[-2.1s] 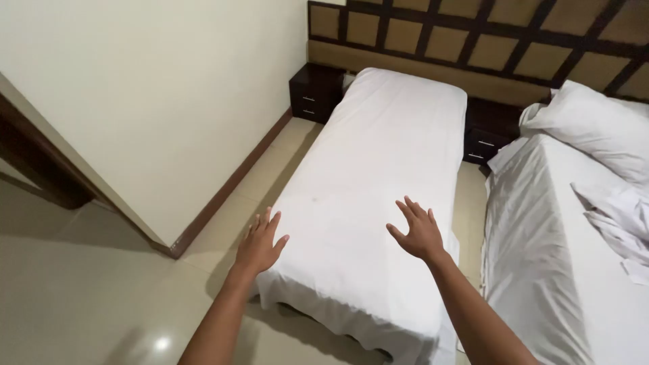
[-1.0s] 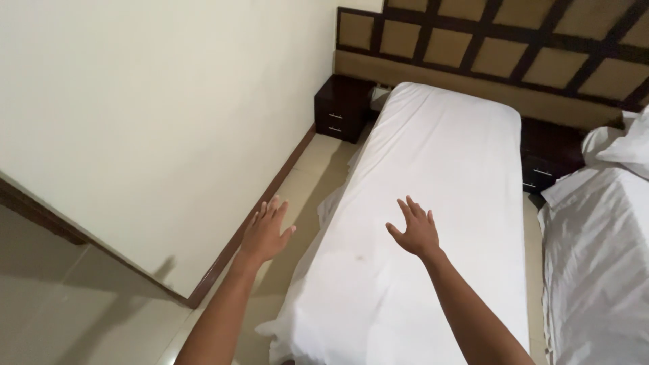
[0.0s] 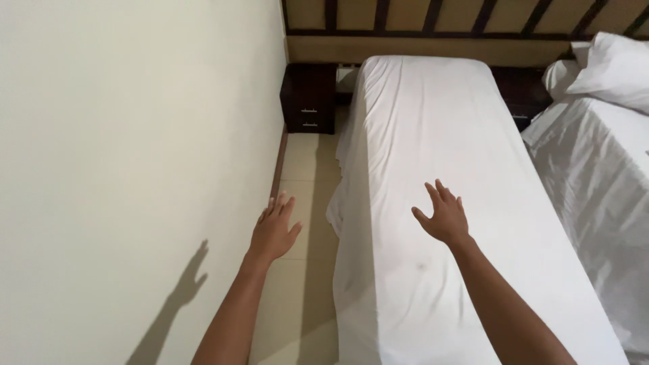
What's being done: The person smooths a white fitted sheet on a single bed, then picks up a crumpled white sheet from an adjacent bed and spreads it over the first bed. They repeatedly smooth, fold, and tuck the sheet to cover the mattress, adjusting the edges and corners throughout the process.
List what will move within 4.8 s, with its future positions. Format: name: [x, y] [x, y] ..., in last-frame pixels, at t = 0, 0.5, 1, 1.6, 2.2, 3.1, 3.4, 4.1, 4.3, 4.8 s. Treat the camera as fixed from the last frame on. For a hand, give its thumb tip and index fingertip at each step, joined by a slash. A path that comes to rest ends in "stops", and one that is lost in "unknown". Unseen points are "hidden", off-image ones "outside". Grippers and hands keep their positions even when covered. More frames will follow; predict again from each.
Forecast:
white fitted sheet: [446, 198] [446, 198] [446, 198] [446, 198] [446, 198] [446, 198] [446, 198] [446, 198] [446, 198] [435, 61]
left hand: [299, 223]/[292, 197] [303, 204]/[296, 178] [318, 176]/[311, 154] [333, 121]/[328, 103] [337, 94]/[335, 78] [357, 64]/[358, 54] [366, 64]/[368, 57] [389, 68]/[392, 60] [388, 65]/[393, 56] [386, 62]/[388, 62]
right hand: [414, 210]/[428, 184] [406, 194]/[420, 171] [410, 172]/[421, 149] [411, 136]/[424, 118] [400, 115]/[413, 100] [402, 85]/[412, 76] [399, 81]/[408, 75] [396, 74]/[402, 65] [392, 68]/[399, 56] [392, 67]/[394, 60]

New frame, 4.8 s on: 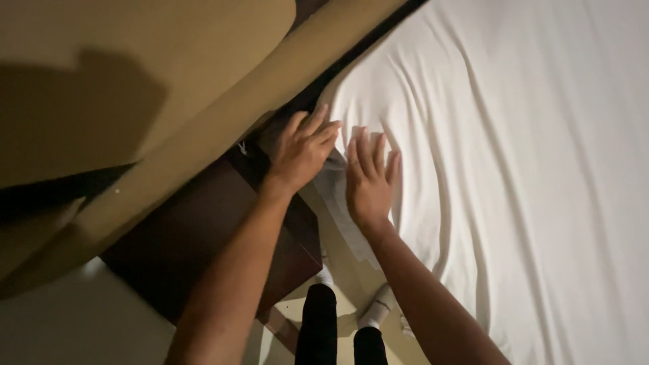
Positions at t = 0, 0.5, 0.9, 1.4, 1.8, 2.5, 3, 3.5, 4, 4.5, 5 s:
white fitted sheet: [502, 182] [517, 194] [525, 221] [540, 238] [539, 242] [541, 250] [546, 259] [542, 260] [544, 252] [550, 254] [553, 263]
left hand: [331, 138]/[335, 131] [318, 134]/[324, 114] [376, 174]/[394, 165] [379, 179]/[390, 168] [426, 204]/[440, 184] [446, 246]/[463, 216] [429, 265]/[453, 223] [408, 237]/[435, 235] [414, 241]/[422, 224] [460, 292]/[467, 225] [426, 272]/[463, 219]
right hand: [351, 164]/[354, 137] [325, 172]/[335, 144] [375, 203]/[409, 170] [381, 200]/[392, 170] [452, 221]/[485, 201] [470, 267]/[502, 249] [427, 275]/[458, 245] [419, 267]/[435, 240] [428, 277]/[432, 250] [458, 288]/[517, 251] [449, 296]/[514, 247]

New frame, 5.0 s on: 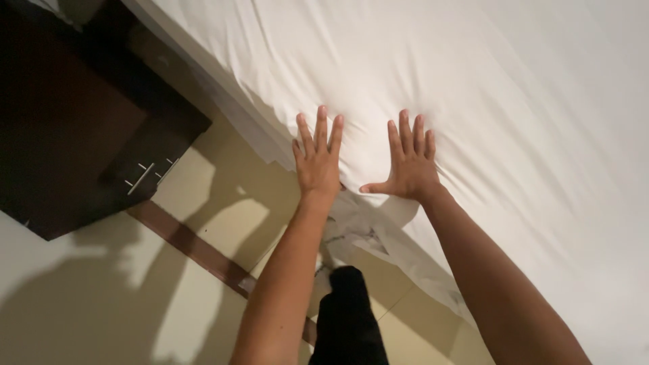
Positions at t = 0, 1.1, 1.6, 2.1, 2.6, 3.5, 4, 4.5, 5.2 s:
white fitted sheet: [451, 127] [470, 164] [473, 168] [464, 180] [462, 147] stops
left hand: [339, 184]/[338, 114] [407, 184]/[399, 150] [385, 231]/[370, 176] [358, 250]/[333, 198] [350, 288]/[331, 239] outside outside outside outside
right hand: [362, 192]/[395, 119] [414, 213]/[416, 181] [392, 221]/[399, 187] [362, 243]/[371, 204] [406, 298]/[407, 236] outside outside outside outside

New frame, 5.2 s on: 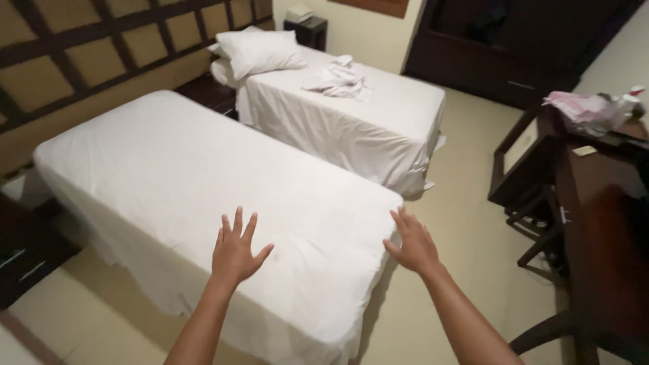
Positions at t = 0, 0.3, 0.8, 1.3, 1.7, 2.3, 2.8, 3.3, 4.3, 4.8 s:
left hand: [272, 247]/[254, 214] [290, 233]/[275, 202] [323, 199]/[305, 173] [338, 176]/[322, 154] [366, 160]/[347, 141] [384, 137]/[362, 124] [376, 113]/[356, 103] [368, 97]/[349, 88] [359, 55]/[344, 48] [340, 45]/[327, 37]
right hand: [385, 242]/[394, 211] [397, 231]/[406, 198] [411, 190]/[415, 163] [415, 170]/[416, 147] [431, 152]/[429, 132] [437, 122]/[432, 105] [425, 97]/[420, 81] [411, 82]/[407, 68] [390, 49]/[386, 39] [372, 42]/[369, 33]

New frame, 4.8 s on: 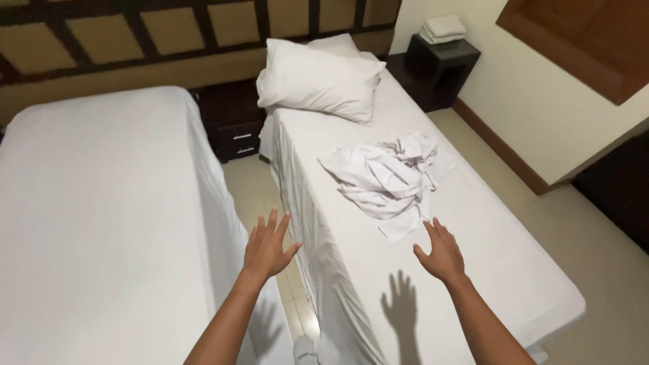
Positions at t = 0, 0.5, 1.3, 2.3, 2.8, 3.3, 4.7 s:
crumpled white sheet: [385, 180] [385, 180] [385, 180] [385, 180] [385, 180] [385, 180] [368, 188]
left hand: [299, 245]/[287, 213] [312, 210]/[301, 185] [320, 180]/[311, 160] [343, 161]/[343, 147] [359, 161]/[362, 147] [362, 155]/[365, 142] [353, 171]/[359, 155]
right hand: [416, 246]/[427, 220] [412, 213]/[421, 191] [411, 181]/[420, 163] [393, 173]/[403, 160] [395, 160]/[411, 153] [380, 158]/[379, 154] [358, 169]/[360, 159]

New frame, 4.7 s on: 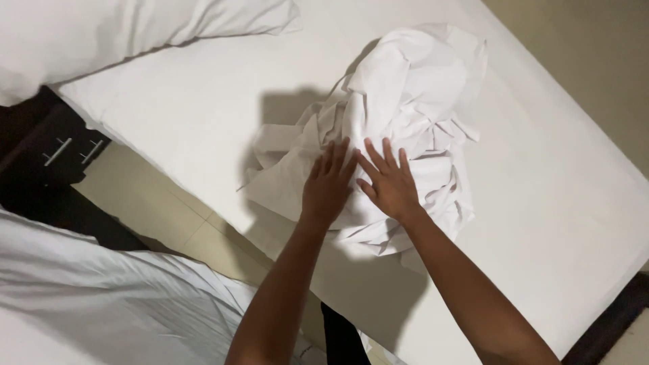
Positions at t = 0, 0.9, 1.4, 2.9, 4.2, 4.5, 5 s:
crumpled white sheet: [375, 147] [391, 170] [386, 181] [392, 153] [365, 156] [336, 165] [242, 191]
left hand: [350, 186]/[354, 149] [341, 206]/[365, 161] [342, 209]/[363, 167] [332, 217]/[355, 170] [312, 191]/[316, 171] [276, 200]/[282, 181] [152, 280]/[147, 259]
right hand: [359, 181]/[358, 152] [352, 200]/[375, 161] [347, 211]/[372, 168] [348, 222]/[362, 162] [346, 199]/[331, 161] [316, 237]/[300, 166] [251, 211]/[179, 216]

